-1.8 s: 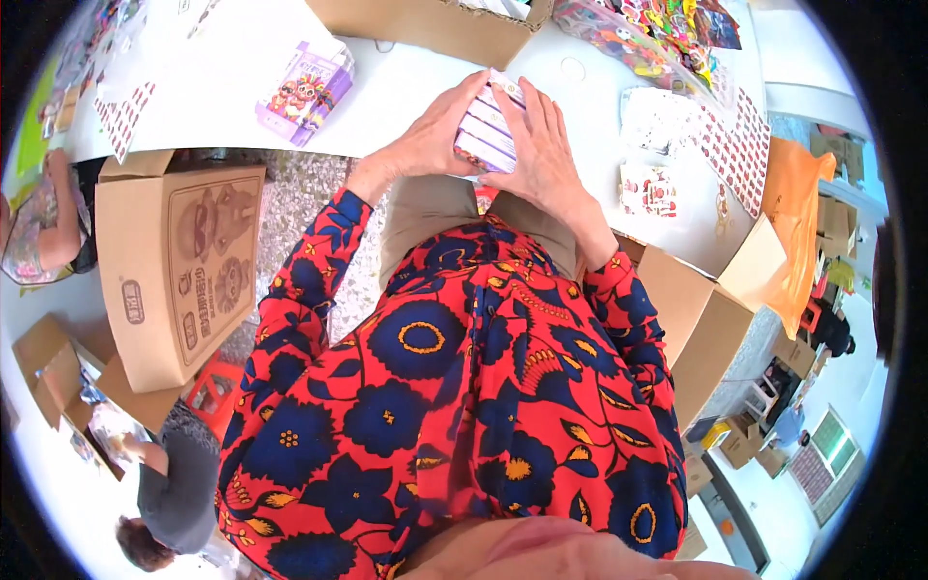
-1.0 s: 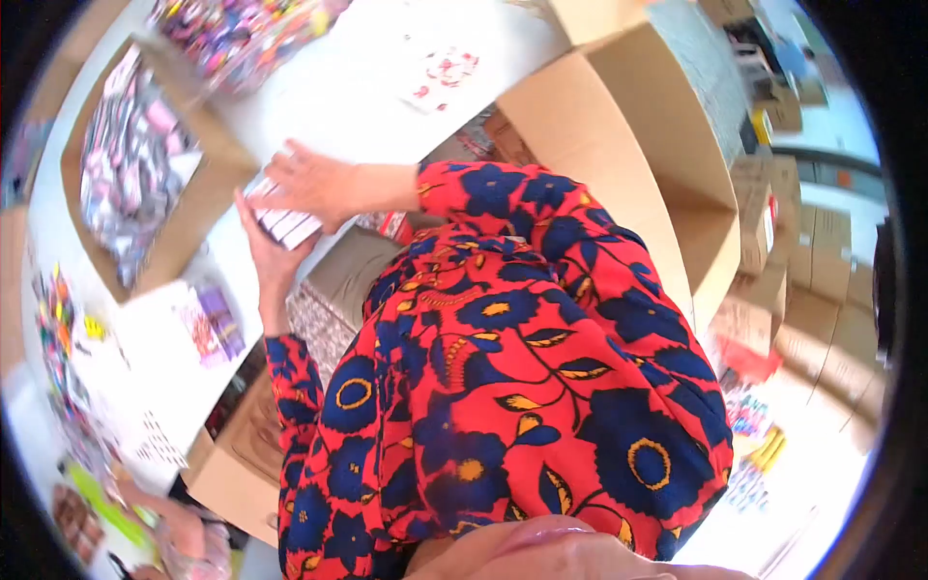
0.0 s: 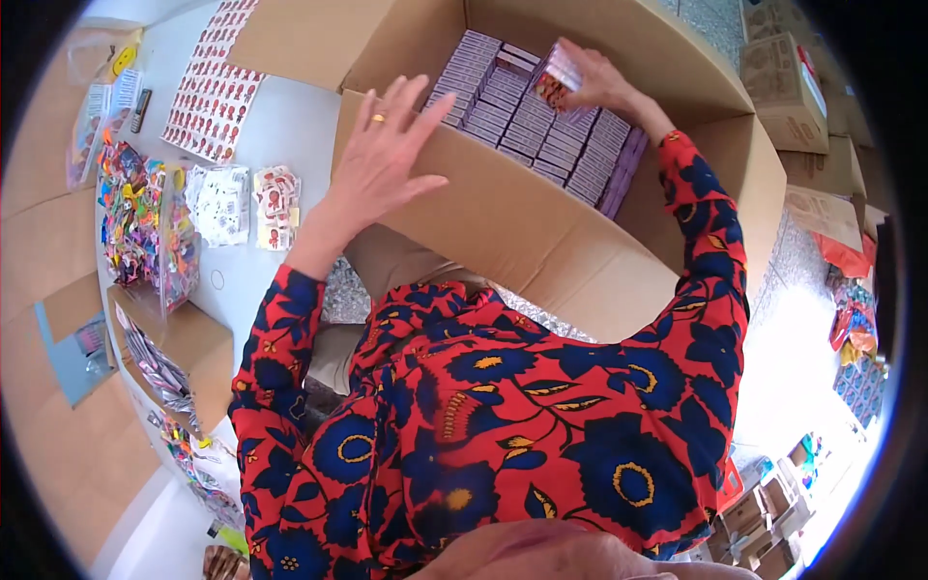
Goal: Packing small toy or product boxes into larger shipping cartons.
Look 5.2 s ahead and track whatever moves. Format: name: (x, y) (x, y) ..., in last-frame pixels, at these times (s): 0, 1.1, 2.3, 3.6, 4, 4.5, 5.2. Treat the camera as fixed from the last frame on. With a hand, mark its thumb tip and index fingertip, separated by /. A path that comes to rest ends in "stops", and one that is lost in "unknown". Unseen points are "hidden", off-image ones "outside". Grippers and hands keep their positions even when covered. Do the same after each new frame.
stack of small purple boxes: (558, 75) (503, 65) (500, 70) (500, 70) (500, 70) (500, 70) hidden
left hand: (438, 172)/(443, 94) (455, 202)/(457, 122) (452, 196)/(451, 125) (428, 215)/(434, 156) (366, 269)/(356, 224) (309, 325)/(279, 298) (274, 376)/(243, 383)
right hand: (564, 101)/(560, 40) (493, 105)/(492, 66) (491, 137)/(495, 109) (489, 134)/(482, 115) (507, 142)/(497, 141) (475, 101)/(458, 108) (357, 137)/(343, 136)

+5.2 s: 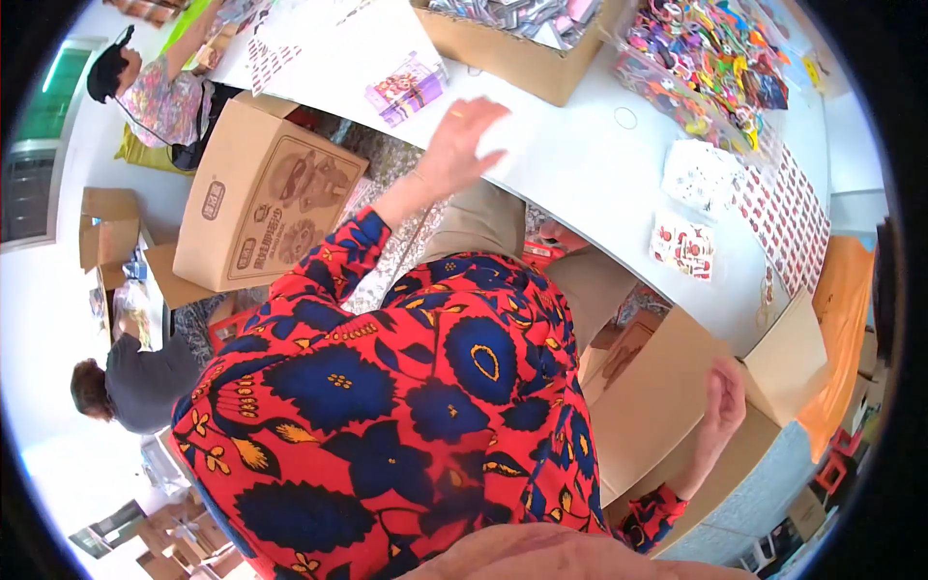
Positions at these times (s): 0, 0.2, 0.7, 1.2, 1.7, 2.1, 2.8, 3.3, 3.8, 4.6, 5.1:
purple cartoon product box: (402, 88) (417, 79) (411, 84) (414, 76) (487, 97) (496, 94) (488, 83) (444, 84) (452, 84) (497, 97) (502, 101)
left hand: (500, 153)/(508, 113) (431, 101)/(405, 56) (422, 108)/(393, 76) (434, 97)/(411, 76) (515, 125)/(486, 96) (518, 133)/(488, 58) (510, 125)/(488, 55) (472, 120)/(443, 64) (490, 117)/(445, 44) (531, 128)/(496, 66) (534, 134)/(501, 69)
right hand: (715, 381)/(717, 362) (675, 328)/(677, 308) (611, 281)/(606, 260) (541, 183)/(540, 151) (501, 114)/(520, 80) (512, 115)/(524, 85) (493, 108)/(516, 65) (467, 106)/(465, 73) (482, 106)/(465, 65) (528, 102)/(518, 75) (521, 92)/(512, 67)

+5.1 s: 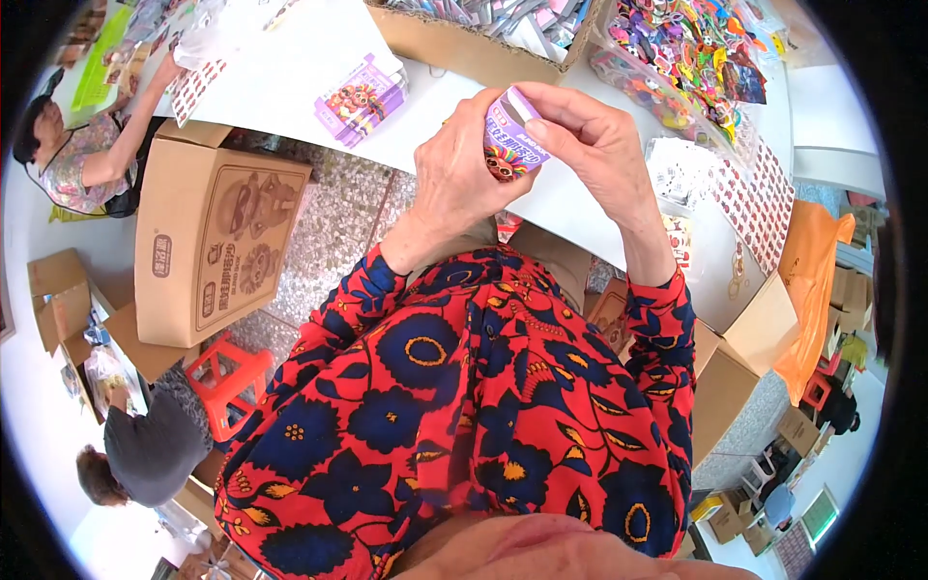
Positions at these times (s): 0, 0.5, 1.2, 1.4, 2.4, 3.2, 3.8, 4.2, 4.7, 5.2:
purple cartoon product box: (510, 141) (512, 142) (514, 130) (519, 134) (518, 226) (514, 250) (509, 256) (513, 250) (550, 209) (550, 184)
left hand: (531, 161)/(498, 91) (527, 163)/(498, 93) (532, 154)/(497, 67) (539, 163)/(497, 73) (526, 215)/(509, 175) (520, 246)/(512, 200) (512, 249)/(516, 218) (516, 231)/(521, 212) (527, 179)/(536, 166) (552, 211)/(563, 174)
right hand: (530, 127)/(513, 91) (536, 128)/(520, 106) (559, 131)/(552, 116) (560, 128)/(553, 119) (550, 204)/(546, 169) (555, 223)/(545, 208) (537, 249)/(537, 223) (540, 241)/(537, 214) (566, 216)/(564, 186) (556, 201)/(565, 169)

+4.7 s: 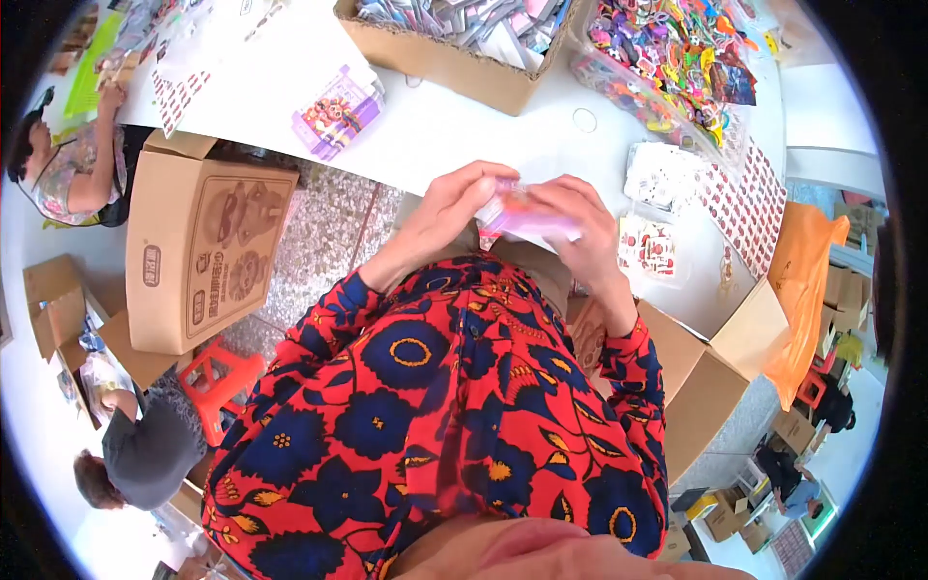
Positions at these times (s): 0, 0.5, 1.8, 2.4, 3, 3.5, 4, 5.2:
purple cartoon product box: (522, 217) (522, 192) (483, 163) (446, 160) (443, 154) (449, 151) (450, 154) (485, 173)
silver foil sachet: hidden hidden hidden (506, 49) (520, 38) outside (437, 99) hidden
left hand: (497, 189)/(509, 173) (524, 219)/(536, 181) (501, 186)/(508, 157) (467, 178)/(469, 149) (462, 175)/(461, 142) (466, 175)/(462, 140) (468, 174)/(465, 140) (510, 192)/(514, 162)
right hand: (540, 223)/(537, 194) (528, 209)/(539, 176) (666, 146)/(664, 132) (506, 30)/(520, 18) (523, 22)/(525, 4) outside (479, 89)/(458, 55) (345, 164)/(308, 121)

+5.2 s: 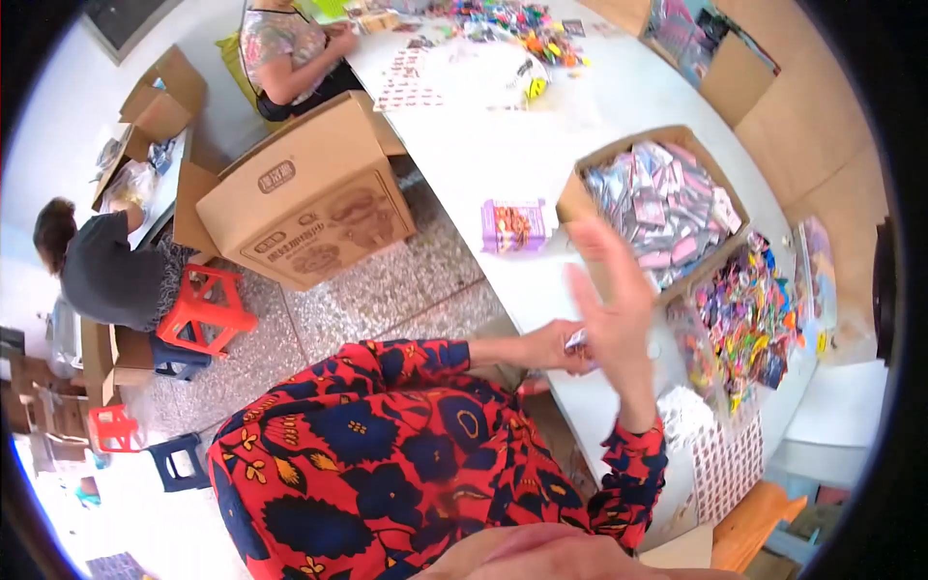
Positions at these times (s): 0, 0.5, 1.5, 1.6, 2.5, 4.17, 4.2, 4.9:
purple cartoon product box: (579, 345) (602, 343) (593, 335) (600, 343) (592, 335) (597, 320) (597, 321) (588, 317)
silver foil sachet: hidden (613, 332) (602, 319) (609, 326) (599, 319) hidden hidden (600, 294)
left hand: (584, 368)/(601, 350) (588, 362)/(602, 336) (591, 362)/(601, 348) (597, 366)/(608, 349) (595, 355)/(603, 344) (599, 343)/(610, 334) (598, 342)/(610, 333) (587, 344)/(599, 330)
right hand: (562, 280)/(568, 239) (454, 324)/(429, 281) (699, 371)/(703, 352) (732, 379)/(739, 365) (742, 339)/(750, 332) (599, 426)/(601, 412) (583, 431)/(585, 417) (507, 398)/(506, 393)

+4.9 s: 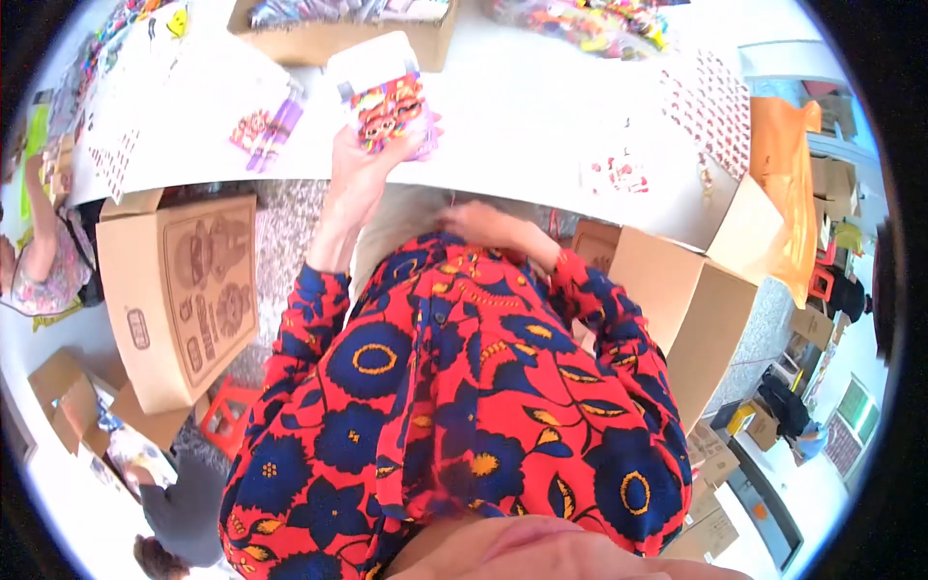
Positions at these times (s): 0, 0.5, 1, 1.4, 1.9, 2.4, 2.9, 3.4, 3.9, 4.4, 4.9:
purple cartoon product box: (390, 112) (455, 127) (458, 123) (462, 124) (468, 125) (480, 120) (493, 114) (505, 125) (501, 128) (494, 128) (495, 140)
silver foil sachet: (378, 80) (452, 98) (459, 95) (463, 96) (468, 97) (483, 91) (497, 86) (501, 93) (504, 100) (499, 105) (520, 123)
left hand: (418, 135)/(419, 107) (468, 146)/(468, 115) (472, 144)/(473, 114) (476, 147)/(477, 117) (482, 148)/(482, 117) unknown
right hand: (443, 229)/(440, 225) (590, 11)/outside (568, 9)/(566, 1) (570, 8)/outside (577, 12)/(566, 3) outside outside (541, 91)/(520, 76) outside outside (607, 114)/(584, 100)

